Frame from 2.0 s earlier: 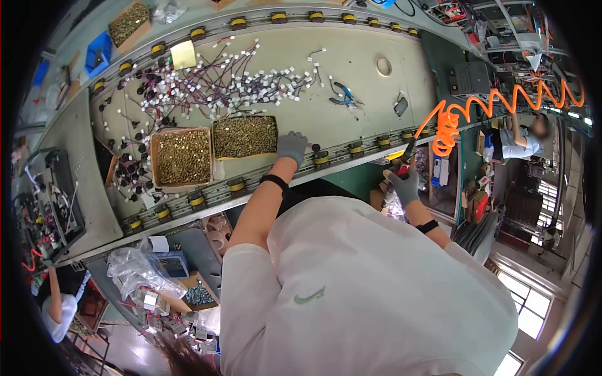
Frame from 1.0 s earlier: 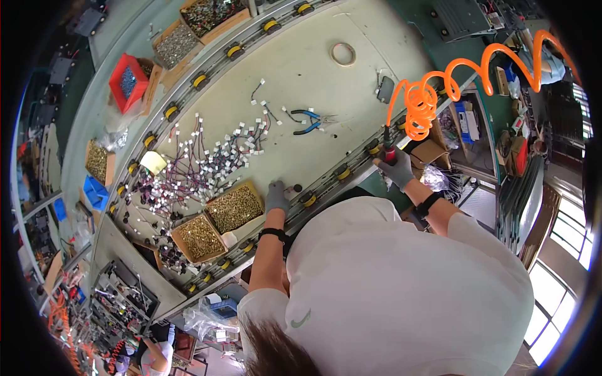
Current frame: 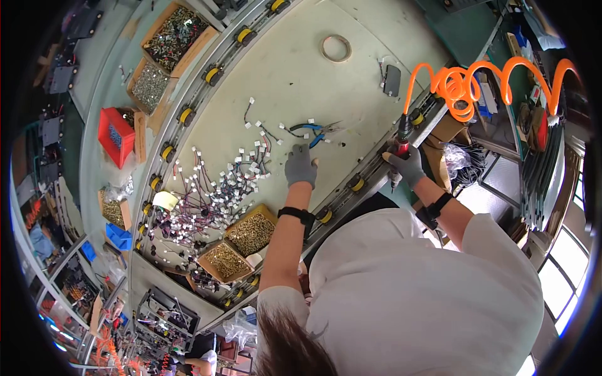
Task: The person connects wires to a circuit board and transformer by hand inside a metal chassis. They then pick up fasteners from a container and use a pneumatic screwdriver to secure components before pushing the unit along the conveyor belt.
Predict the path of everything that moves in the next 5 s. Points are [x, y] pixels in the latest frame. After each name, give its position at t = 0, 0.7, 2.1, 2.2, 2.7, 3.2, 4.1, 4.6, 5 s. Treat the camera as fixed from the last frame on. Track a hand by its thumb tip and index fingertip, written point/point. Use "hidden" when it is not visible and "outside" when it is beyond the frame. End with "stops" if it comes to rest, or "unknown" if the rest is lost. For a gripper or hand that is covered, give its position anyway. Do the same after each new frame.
red and black pneumatic screwdriver: [402, 149] [402, 150] [408, 144] [407, 144] [404, 141] [403, 140] [403, 140] [403, 140] [390, 136]
small bunch of wires with white connectors: [268, 133] [268, 133] [312, 89] [305, 105] [194, 186] hidden hidden hidden hidden
left hand: [314, 159]/[306, 147] [325, 144]/[322, 130] [333, 98]/[332, 93] [305, 108]/[306, 102] [210, 197]/[201, 189] [276, 171]/[270, 168] [245, 177]/[239, 179] [327, 176]/[326, 167] [278, 241]/[271, 235]

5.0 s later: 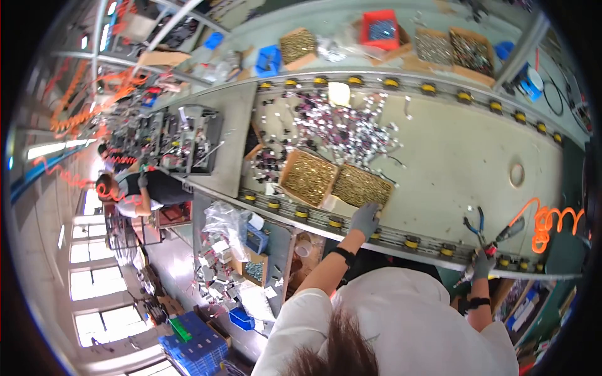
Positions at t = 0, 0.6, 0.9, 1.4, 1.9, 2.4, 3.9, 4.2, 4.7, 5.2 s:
red and black pneumatic screwdriver: [489, 250] [454, 210] [423, 205] [451, 229] [421, 219] [430, 222] [471, 295] [471, 284] [465, 280] [436, 269]
open metal chassis with circuit boards: [191, 139] [191, 139] [191, 139] [191, 141] [191, 145] [232, 146] [452, 183] [450, 184] [452, 181] [458, 184]
gray-green conveyor pallet: [212, 139] [212, 139] [212, 139] [215, 143] [218, 147] [255, 153] [422, 187] [422, 187] [425, 178] [411, 172]
left hand: [377, 216]/[377, 207] [266, 220]/[264, 215] [241, 193]/[235, 187] [239, 179]/[233, 177] [249, 179]/[242, 181] [312, 200]/[307, 199] [353, 235]/[363, 220] [354, 235]/[363, 221] [354, 235]/[361, 221] [310, 190]/[310, 184]
right hand: [479, 249]/[485, 249] [438, 210]/[444, 207] [407, 206]/[414, 201] [433, 223]/[440, 224] [404, 216]/[413, 214] [412, 219]/[423, 215] [463, 288]/[471, 287] [462, 283]/[470, 280] [458, 276]/[466, 276] [427, 264]/[427, 264]

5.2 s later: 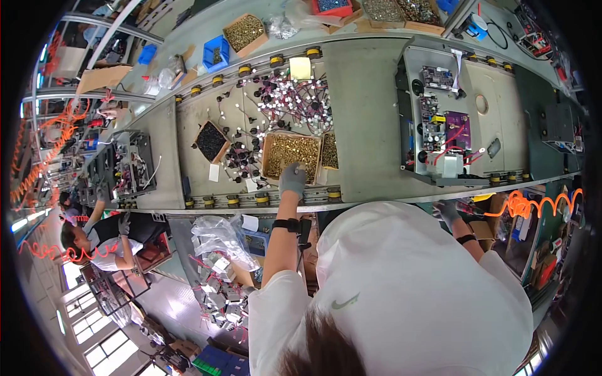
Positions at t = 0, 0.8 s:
red and black pneumatic screwdriver: [442, 205] [469, 206]
left hand: [302, 168]/[298, 163] [276, 126]/[271, 121]
right hand: [433, 203]/[432, 204] [469, 207]/[470, 204]

